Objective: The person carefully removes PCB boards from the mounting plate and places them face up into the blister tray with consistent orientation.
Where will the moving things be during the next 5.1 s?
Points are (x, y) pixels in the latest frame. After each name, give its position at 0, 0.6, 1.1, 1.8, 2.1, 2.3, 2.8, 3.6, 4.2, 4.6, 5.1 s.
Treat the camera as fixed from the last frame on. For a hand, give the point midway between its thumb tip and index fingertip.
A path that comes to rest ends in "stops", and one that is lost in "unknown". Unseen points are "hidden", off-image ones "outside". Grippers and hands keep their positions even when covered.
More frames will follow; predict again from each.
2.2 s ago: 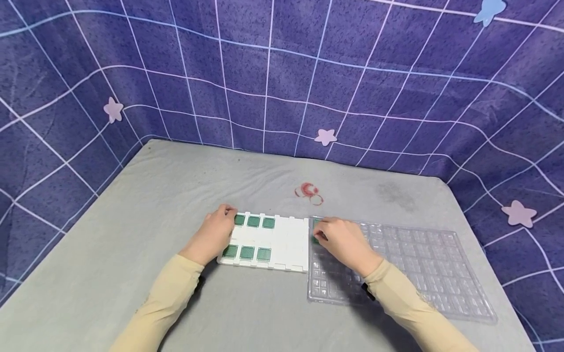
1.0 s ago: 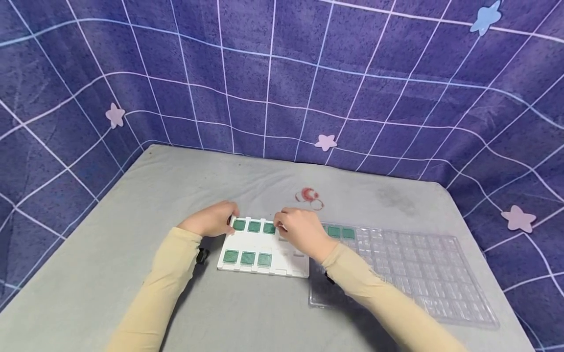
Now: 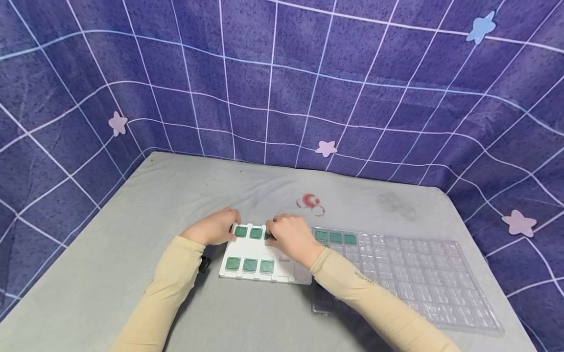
green square PCB: (269, 236) (270, 236) (272, 239) (291, 242) (309, 246) (320, 248) (340, 252) stops
right hand: (264, 238) (266, 239) (267, 240) (285, 245) (302, 249) (310, 250) (331, 255) stops

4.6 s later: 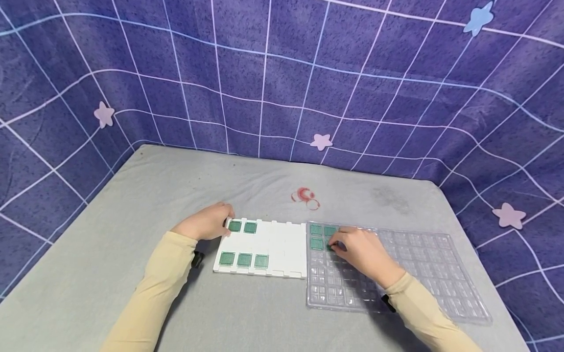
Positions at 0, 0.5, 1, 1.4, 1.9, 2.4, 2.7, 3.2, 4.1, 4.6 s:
green square PCB: (262, 261) (262, 261) (262, 261) (262, 261) (262, 261) (258, 263) (258, 264) (261, 261) (288, 254) (319, 254)
right hand: (325, 247) (325, 248) (314, 249) (288, 253) (262, 260) (255, 266) (256, 265) (260, 262) (282, 258) (310, 256)

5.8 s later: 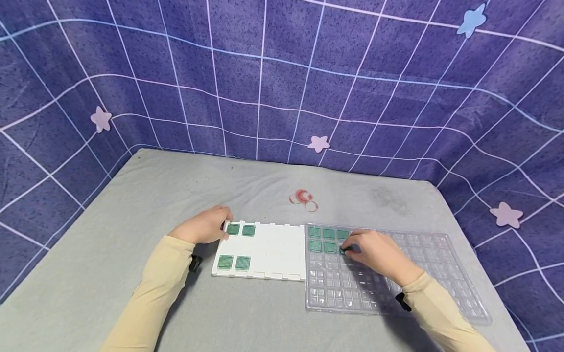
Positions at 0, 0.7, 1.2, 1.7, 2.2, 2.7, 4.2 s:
right hand: (339, 252) (340, 249) (335, 246) (314, 246) (289, 236) (257, 229) (243, 234)

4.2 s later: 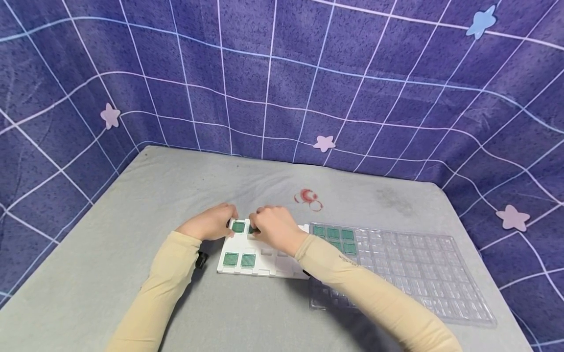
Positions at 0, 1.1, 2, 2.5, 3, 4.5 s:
green square PCB: (253, 230) (273, 236) (311, 249) (323, 260) stops
right hand: (249, 232) (269, 237) (304, 253) (317, 262) stops

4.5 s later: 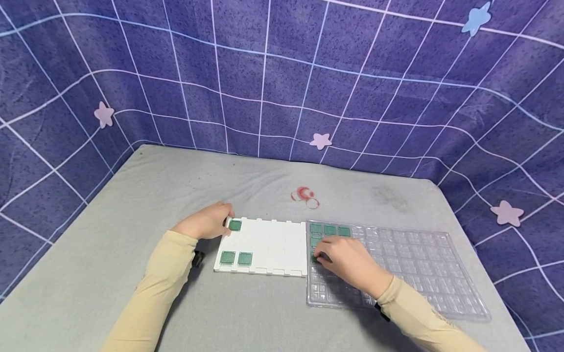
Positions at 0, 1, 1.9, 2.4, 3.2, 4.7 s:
green square PCB: (245, 258) (245, 258) (242, 261) (242, 261) (246, 261) (302, 261)
right hand: (311, 258) (265, 255) (241, 261) (242, 262) (247, 262) (297, 262)

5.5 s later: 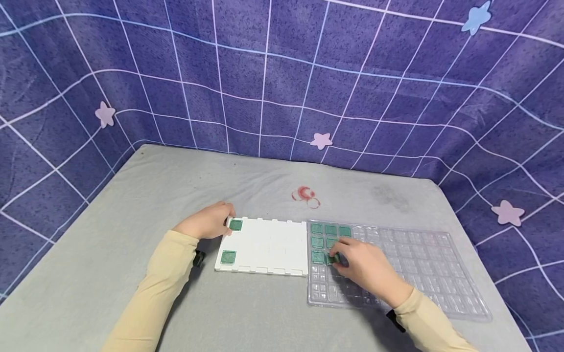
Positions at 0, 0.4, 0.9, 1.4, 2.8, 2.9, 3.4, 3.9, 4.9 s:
right hand: (327, 261) (328, 263) (327, 262) (327, 255) (286, 240) (282, 238) (249, 230) (230, 230) (224, 231)

